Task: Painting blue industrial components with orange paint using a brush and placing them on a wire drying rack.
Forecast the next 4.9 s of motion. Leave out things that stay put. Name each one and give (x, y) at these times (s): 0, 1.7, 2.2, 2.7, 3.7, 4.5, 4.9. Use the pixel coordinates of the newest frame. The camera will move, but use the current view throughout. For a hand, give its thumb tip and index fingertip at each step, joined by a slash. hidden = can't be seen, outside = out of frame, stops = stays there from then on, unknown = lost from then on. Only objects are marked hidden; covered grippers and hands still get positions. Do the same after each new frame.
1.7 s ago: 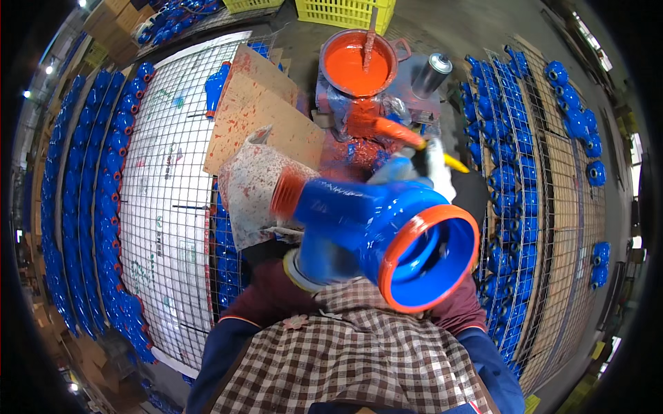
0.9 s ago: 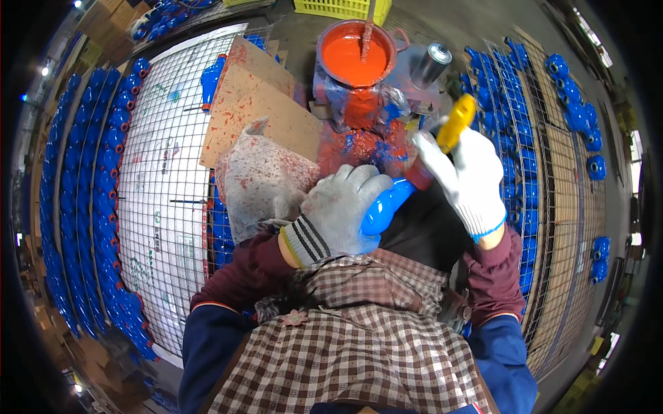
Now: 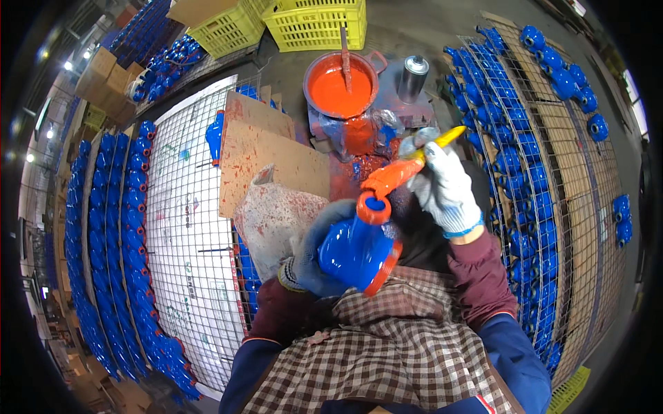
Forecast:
yellow-handled paintbrush: (412, 162) (461, 173) (431, 147) (459, 160) (623, 212) (455, 198) (397, 116)
blue valve housing: (359, 248) (219, 227) (174, 314) hidden hidden hidden hidden
blue valve housing: (622, 207) hidden hidden hidden (623, 209) (353, 186) (262, 175)
left hand: (344, 238)/(364, 212) (196, 232)/(204, 209) (173, 309)/(162, 315) (193, 254)/(182, 245) (190, 265)/(166, 262) (368, 210)/(368, 168) (238, 190)/(268, 159)
right hand: (432, 147)/(420, 139) (469, 174)/(468, 157) (444, 155)/(442, 143) (461, 160)/(461, 152) (616, 220)/(617, 211) (440, 203)/(457, 194) (408, 105)/(395, 106)

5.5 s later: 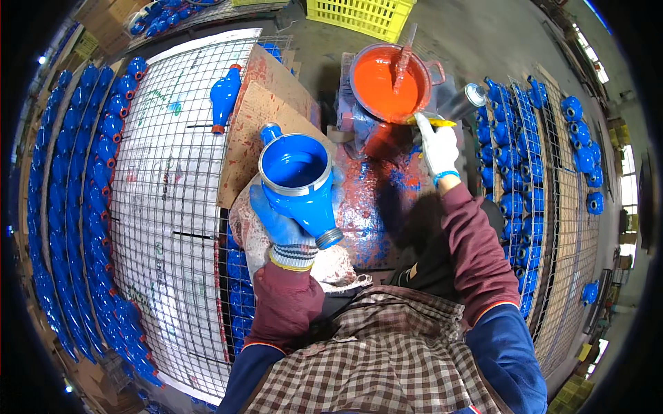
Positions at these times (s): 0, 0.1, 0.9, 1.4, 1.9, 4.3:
yellow-handled paintbrush: (423, 121) (428, 133) (512, 260) (490, 304) (487, 231) (495, 222)
blue valve housing: (299, 182) (304, 187) (420, 271) (402, 256) (392, 265) (421, 259)
left hand: (248, 186)/(309, 150) (253, 191)/(317, 158) (418, 282)/(429, 262) (389, 264)/(397, 210) (369, 230)/(442, 255) (414, 274)/(434, 239)
right hand: (421, 119)/(421, 124) (435, 130)/(428, 133) (483, 251)/(492, 245) (470, 310)/(486, 300) (494, 235)/(492, 214) (476, 223)/(486, 218)

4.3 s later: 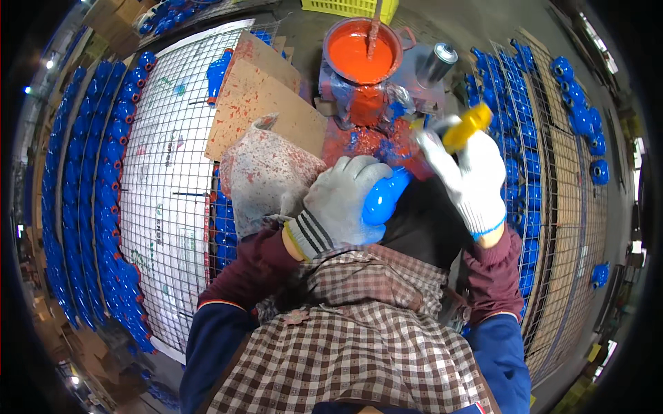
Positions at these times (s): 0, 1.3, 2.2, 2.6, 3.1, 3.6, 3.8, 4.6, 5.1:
yellow-handled paintbrush: (445, 143) (454, 164) (501, 123) (481, 129) (506, 156) (600, 281) (597, 286) (587, 264) (412, 139)
blue valve housing: (381, 197) (352, 178) (207, 173) (134, 248) hidden hidden hidden hidden hidden
blue valve housing: (600, 275) (600, 275) (600, 275) (600, 275) (600, 275) (610, 277) (601, 272) (565, 233) (328, 137)
left hand: (378, 215)/(392, 174) (359, 203)/(338, 152) (228, 177)/(177, 162) (134, 239)/(118, 241) (150, 205)/(139, 198) (222, 129)/(210, 116) (165, 186)/(148, 178) (374, 182)/(381, 135) (313, 121)/(344, 113)
right hand: (424, 145)/(434, 138) (470, 152)/(463, 150) (512, 141)/(519, 110) (484, 124)/(480, 106) (519, 172)/(521, 152) (597, 276)/(602, 272) (594, 281)/(600, 281) (582, 257)/(586, 253) (425, 133)/(411, 132)

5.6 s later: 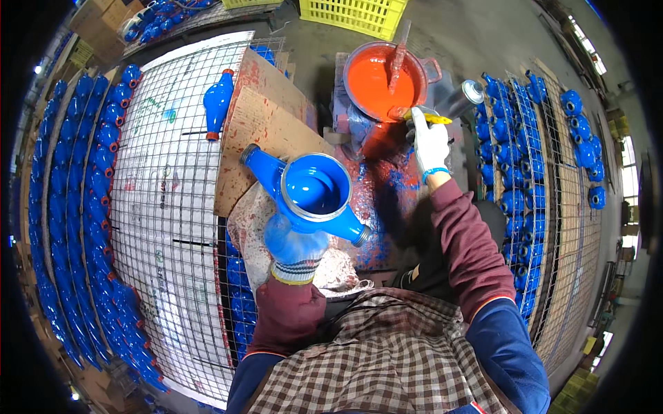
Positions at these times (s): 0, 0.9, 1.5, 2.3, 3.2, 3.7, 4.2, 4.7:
yellow-handled paintbrush: (420, 116) (486, 212) (486, 308) (493, 238) (503, 244) (460, 206) (488, 201) (505, 265)
blue valve housing: (309, 193) (427, 293) (413, 280) (411, 286) (422, 288) (465, 308) (449, 296) (436, 283)
left hand: (266, 199)/(298, 174) (412, 290)/(421, 273) (423, 287)/(392, 227) (368, 240)/(437, 250) (411, 290)/(412, 233) (389, 301)/(441, 239) (430, 292)/(453, 257) (417, 288)/(431, 239)
right hand: (416, 111)/(413, 115) (463, 213)/(470, 201) (474, 305)/(489, 306) (507, 239)/(503, 219) (496, 242)/(502, 236) (467, 211)/(460, 204) (478, 207)/(483, 197) (486, 258)/(499, 254)

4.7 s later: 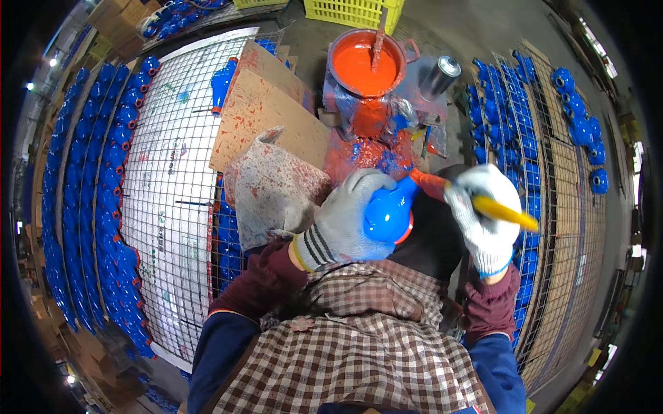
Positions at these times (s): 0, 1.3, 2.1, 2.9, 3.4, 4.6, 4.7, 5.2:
yellow-handled paintbrush: (468, 200) (458, 179) (512, 157) (462, 150) (196, 274) (440, 161) (444, 164) (579, 141)
blue valve housing: (388, 212) (359, 193) (256, 151) (146, 216) (147, 212) (131, 226) (130, 230) hidden
left hand: (386, 238)/(393, 180) (362, 221)/(351, 184) (277, 176)/(230, 133) (138, 213)/(137, 212) (129, 212)/(138, 202) (147, 186)/(133, 176) (159, 170)/(145, 159) (238, 126)/(224, 109)
right hand: (446, 193)/(458, 186) (476, 164)/(468, 163) (506, 164)/(522, 138) (457, 158)/(468, 135) (217, 288)/(194, 284) (451, 176)/(443, 158) (454, 177)/(445, 161) (571, 134)/(572, 129)

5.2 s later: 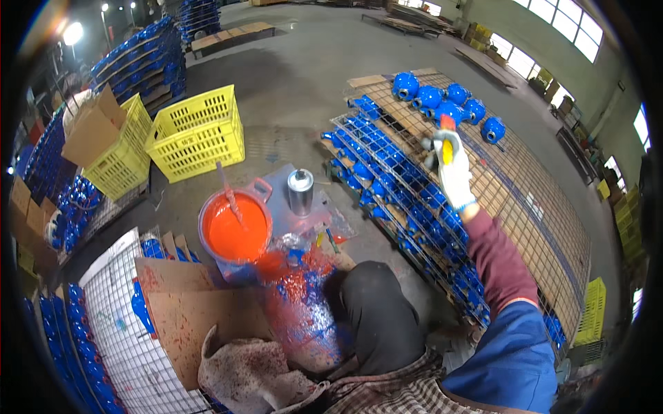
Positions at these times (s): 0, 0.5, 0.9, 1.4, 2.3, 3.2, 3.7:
yellow-handled paintbrush: (448, 140) (447, 105) (497, 179) (309, 248) (314, 260) (361, 377) (368, 349)
blue valve housing: (449, 113) (436, 108) (433, 229) (245, 371) (227, 369) (286, 373) (291, 385)
left hand: (179, 330)/(159, 322) outside (311, 343)/(287, 307) (206, 349)/(221, 336) (233, 383)/(221, 346) (326, 373)/(270, 348) (245, 383)/(303, 347)
right hand: (436, 144)/(435, 136) (437, 118)/(437, 106) (487, 194)/(482, 181) (326, 243)/(309, 241) (325, 244)/(312, 247) (353, 380)/(350, 378) (360, 360)/(367, 342)

